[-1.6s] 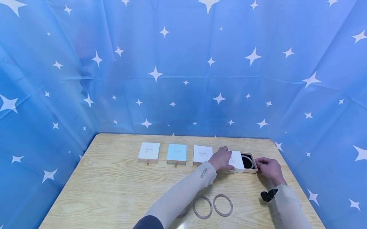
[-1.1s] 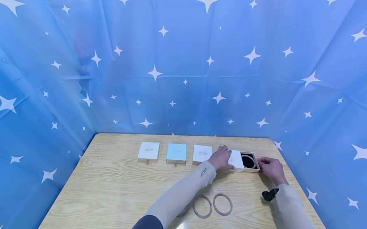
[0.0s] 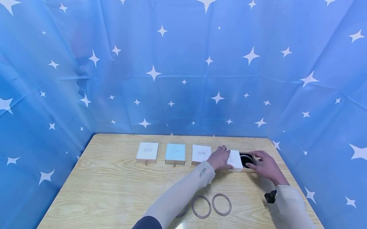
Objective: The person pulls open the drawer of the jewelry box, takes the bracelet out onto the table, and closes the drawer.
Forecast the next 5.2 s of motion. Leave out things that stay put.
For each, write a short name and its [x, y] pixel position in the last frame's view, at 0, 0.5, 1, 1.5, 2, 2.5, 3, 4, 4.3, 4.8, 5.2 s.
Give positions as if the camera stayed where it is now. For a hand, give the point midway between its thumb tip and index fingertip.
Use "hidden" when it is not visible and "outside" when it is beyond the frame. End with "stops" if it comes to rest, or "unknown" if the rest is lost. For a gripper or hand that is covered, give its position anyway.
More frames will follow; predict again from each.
pale pink bangle bracelet: [246, 160] [247, 160] [246, 160] [246, 160] [246, 160] [249, 159] [249, 163] [244, 191] [242, 197] [243, 201] [243, 201]
right hand: [252, 159] [248, 161] [247, 160] [246, 160] [246, 160] [250, 159] [249, 161] [243, 189] [241, 198] [242, 203] [241, 203]

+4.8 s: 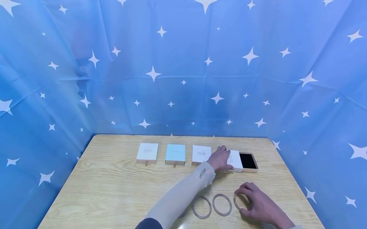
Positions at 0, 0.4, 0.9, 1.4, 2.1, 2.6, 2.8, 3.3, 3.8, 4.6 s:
right hand: [242, 203] [241, 203] [242, 189] [249, 174] [260, 154] [266, 154] [265, 156] [262, 160] [261, 161] [257, 161]

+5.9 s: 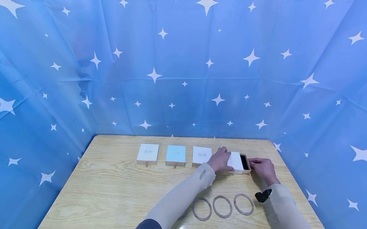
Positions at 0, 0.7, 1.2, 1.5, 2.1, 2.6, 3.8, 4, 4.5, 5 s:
left hand: [238, 162] [238, 162] [237, 162] [238, 162] [238, 161] [235, 159] [230, 164] [227, 162] [223, 157] [225, 155]
right hand: [254, 162] [250, 162] [246, 162] [246, 162] [246, 156] [245, 152] [242, 156] [243, 157] [244, 161] [242, 164]

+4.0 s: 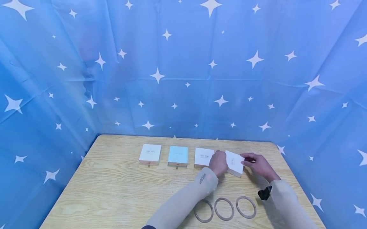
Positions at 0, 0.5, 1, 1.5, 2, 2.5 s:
left hand: [230, 164] [226, 158] [228, 157] [230, 155] [228, 157] [228, 158]
right hand: [245, 159] [247, 163] [245, 167] stops

